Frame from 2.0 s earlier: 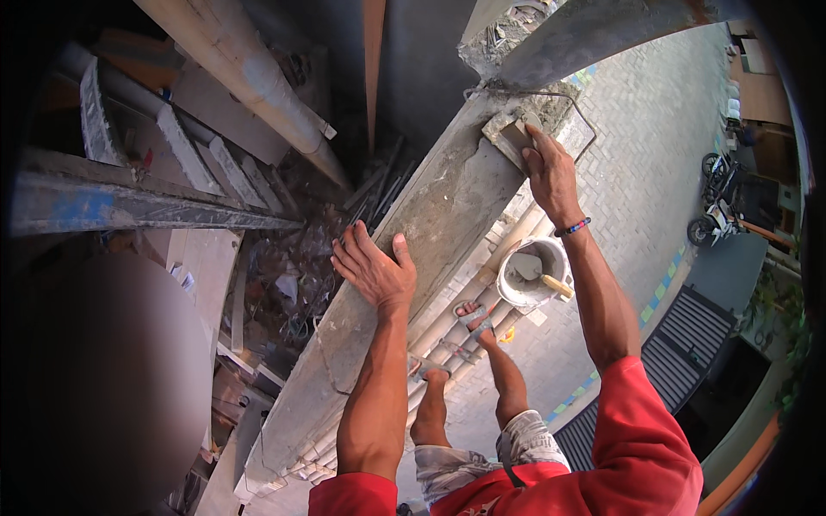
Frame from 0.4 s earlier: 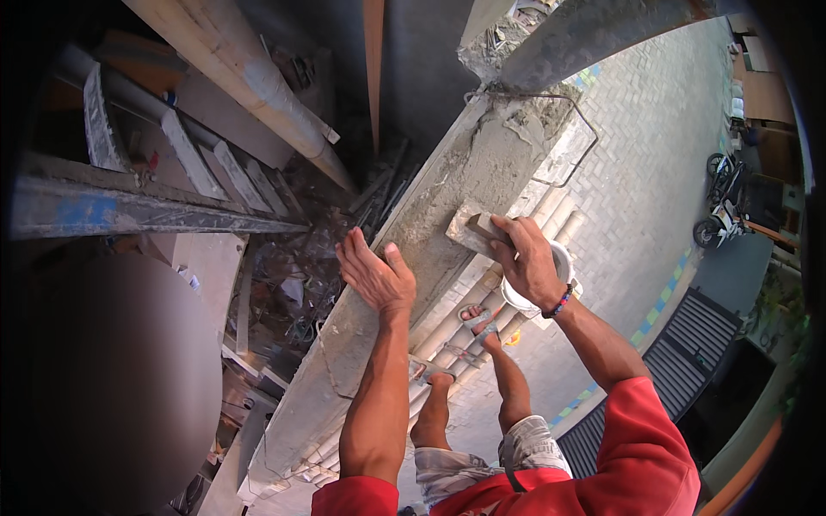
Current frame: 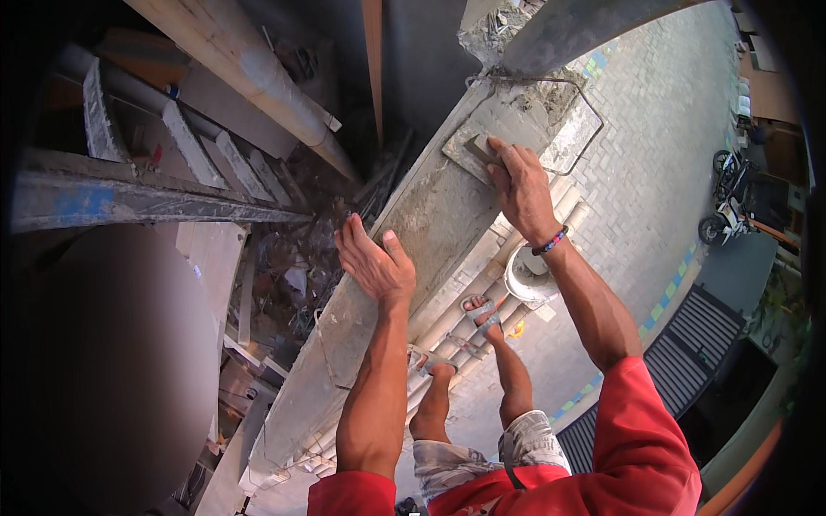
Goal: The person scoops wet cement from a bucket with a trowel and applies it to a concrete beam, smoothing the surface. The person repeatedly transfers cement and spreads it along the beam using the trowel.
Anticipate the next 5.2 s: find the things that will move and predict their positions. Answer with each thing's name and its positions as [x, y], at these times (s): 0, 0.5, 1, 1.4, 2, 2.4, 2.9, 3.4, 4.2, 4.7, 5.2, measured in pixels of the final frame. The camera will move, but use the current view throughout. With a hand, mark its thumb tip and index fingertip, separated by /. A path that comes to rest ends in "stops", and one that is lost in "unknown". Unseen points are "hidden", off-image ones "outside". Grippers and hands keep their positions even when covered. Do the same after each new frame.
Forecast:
rectangular wooden plastering float: [476, 154] [538, 146] [447, 274] [498, 135] [490, 238] [444, 222] [516, 137] [535, 166] [506, 107] [434, 270] [432, 216]
left hand: [389, 231]/[352, 217] [389, 233]/[352, 217] [384, 235]/[351, 218] [385, 229]/[350, 213] [342, 241]/[322, 235] [345, 243]/[328, 235] stops
right hand: [496, 170]/[493, 142] [550, 163]/[555, 139] [471, 289]/[460, 265] [512, 154]/[513, 130] [502, 240]/[495, 221] [463, 243]/[462, 222] [526, 153]/[531, 133] [542, 182]/[551, 159] [519, 131]/[520, 107] [459, 267]/[450, 242] [459, 227]/[447, 204]

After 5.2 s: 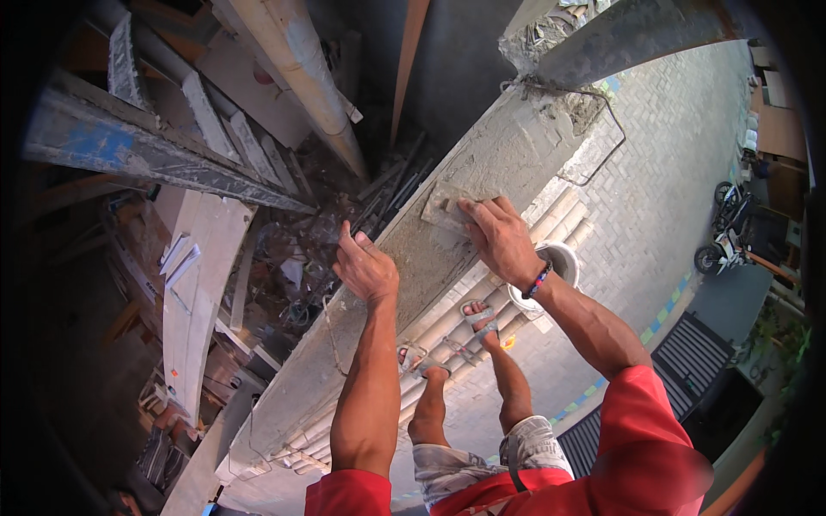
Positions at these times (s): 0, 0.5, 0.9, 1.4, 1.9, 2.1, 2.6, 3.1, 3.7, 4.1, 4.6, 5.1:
rectangular wooden plastering float: [453, 210] [491, 139] [532, 164] [445, 296] [549, 119] [503, 160] [521, 131] [451, 248] [473, 271] [492, 179] [554, 249] [440, 251]
left hand: [361, 233]/[346, 223] [360, 233]/[346, 224] [358, 232]/[345, 224] [358, 231]/[344, 223] [358, 231]/[344, 224] [358, 232]/[343, 226] [358, 234]/[343, 224] [351, 232]/[339, 223] [323, 237]/[295, 226] [290, 318]/[268, 319] [292, 319]/[273, 322] [293, 319]/[282, 318]
right hand: [478, 224]/[469, 199] [508, 156]/[503, 129] [547, 180]/[548, 152] [468, 298]/[458, 271] [565, 134]/[565, 110] [522, 179]/[521, 152] [535, 148]/[536, 122] [482, 246]/[475, 218] [489, 266]/[479, 245] [506, 194]/[514, 174] [564, 252]/[570, 235] [458, 272]/[458, 255]

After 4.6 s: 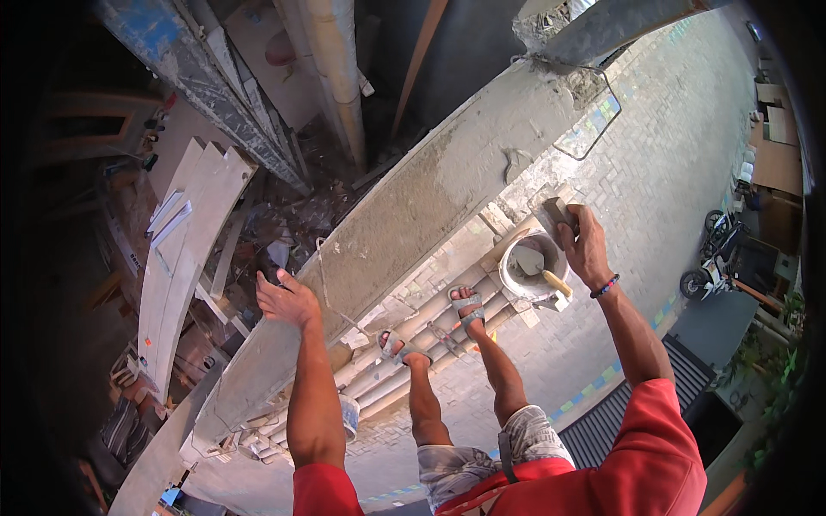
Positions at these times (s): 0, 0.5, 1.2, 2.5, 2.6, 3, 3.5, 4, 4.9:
rectangular wooden plastering float: [554, 217] [443, 203] [453, 185] [485, 126] [476, 122] [427, 125] [470, 98] [430, 190] [553, 93]
left hand: [280, 268]/[258, 273] [281, 269]/[268, 270] [282, 272]/[282, 273] stops
right hand: [563, 220]/[569, 204] [459, 225]/[460, 207] [474, 203]/[473, 181] [501, 137]/[501, 116] [492, 132]/[491, 110] [438, 131]/[435, 114] [484, 106]/[483, 89] [451, 196]/[437, 177] [558, 109]/[563, 96]

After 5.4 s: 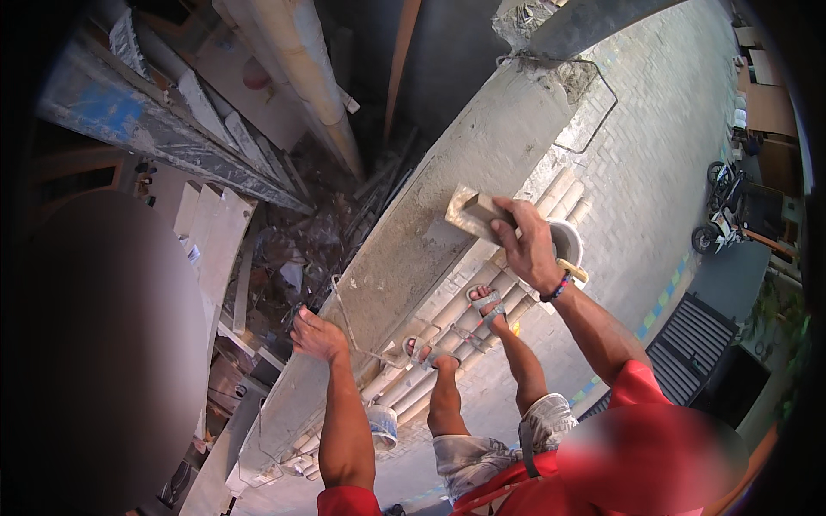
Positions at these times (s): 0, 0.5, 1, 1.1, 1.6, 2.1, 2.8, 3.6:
rectangular wooden plastering float: [479, 215] [446, 267] [509, 100] [473, 157] [521, 86] [499, 135] [484, 135] [413, 162]
right hand: [502, 221]/[502, 199] [471, 259]/[465, 239] [525, 114]/[524, 94] [491, 169]/[487, 149] [532, 96]/[536, 82] [516, 139]/[515, 120] [499, 132]/[493, 119] [421, 136]/[407, 140]

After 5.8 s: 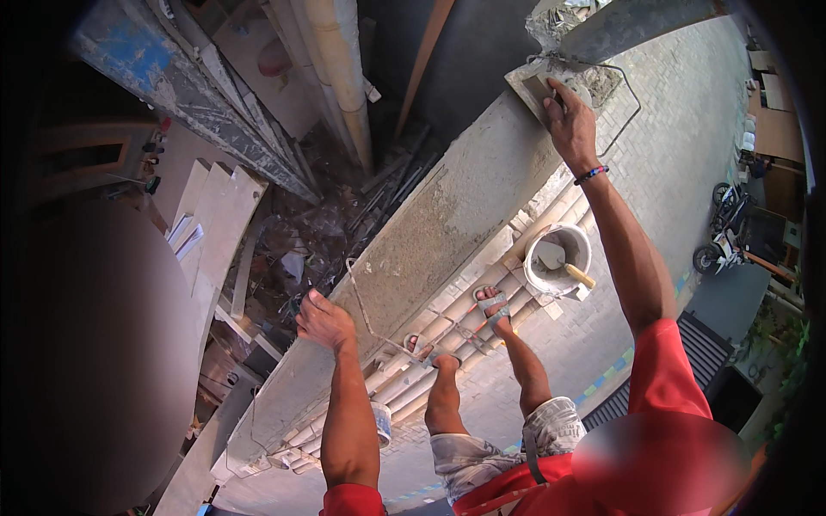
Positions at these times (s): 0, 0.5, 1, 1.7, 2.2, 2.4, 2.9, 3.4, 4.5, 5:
rectangular wooden plastering float: [534, 92] [466, 124] [451, 138] [443, 223] [488, 180] [468, 235] [439, 207] [510, 183] [567, 186] [495, 236]
right hand: [552, 100]/[551, 83] [487, 114]/[478, 101] [444, 121]/[441, 123] [472, 230]/[457, 201] [507, 198]/[504, 171] [489, 249]/[480, 221] [457, 222]/[447, 193] [527, 199]/[527, 175] [578, 194]/[583, 170] [514, 250]/[508, 222]

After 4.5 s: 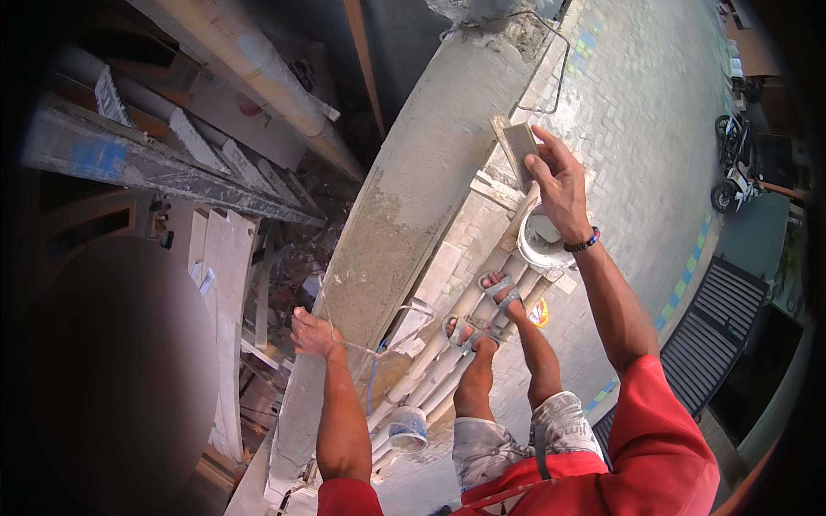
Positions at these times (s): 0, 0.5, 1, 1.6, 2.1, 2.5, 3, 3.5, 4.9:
rectangular wooden plastering float: [518, 151] [450, 221] [422, 234] [539, 306] [511, 299] [506, 284] [500, 203] [528, 208] [515, 203]
left hand: [298, 309]/[303, 312] [299, 308]/[301, 315] [303, 305]/[306, 312] [296, 314]/[290, 311] [477, 343]/[471, 321] [498, 295]/[494, 268] [497, 210]/[496, 202] [522, 211]/[523, 203] [509, 206]/[505, 194]
right hand: [530, 156]/[532, 129] [476, 231]/[458, 205] [444, 244]/[428, 222] [552, 301]/[541, 296] [526, 294]/[500, 301] [518, 277]/[503, 287] [572, 237]/[576, 231] [578, 244]/[576, 241] [570, 261]/[568, 258]

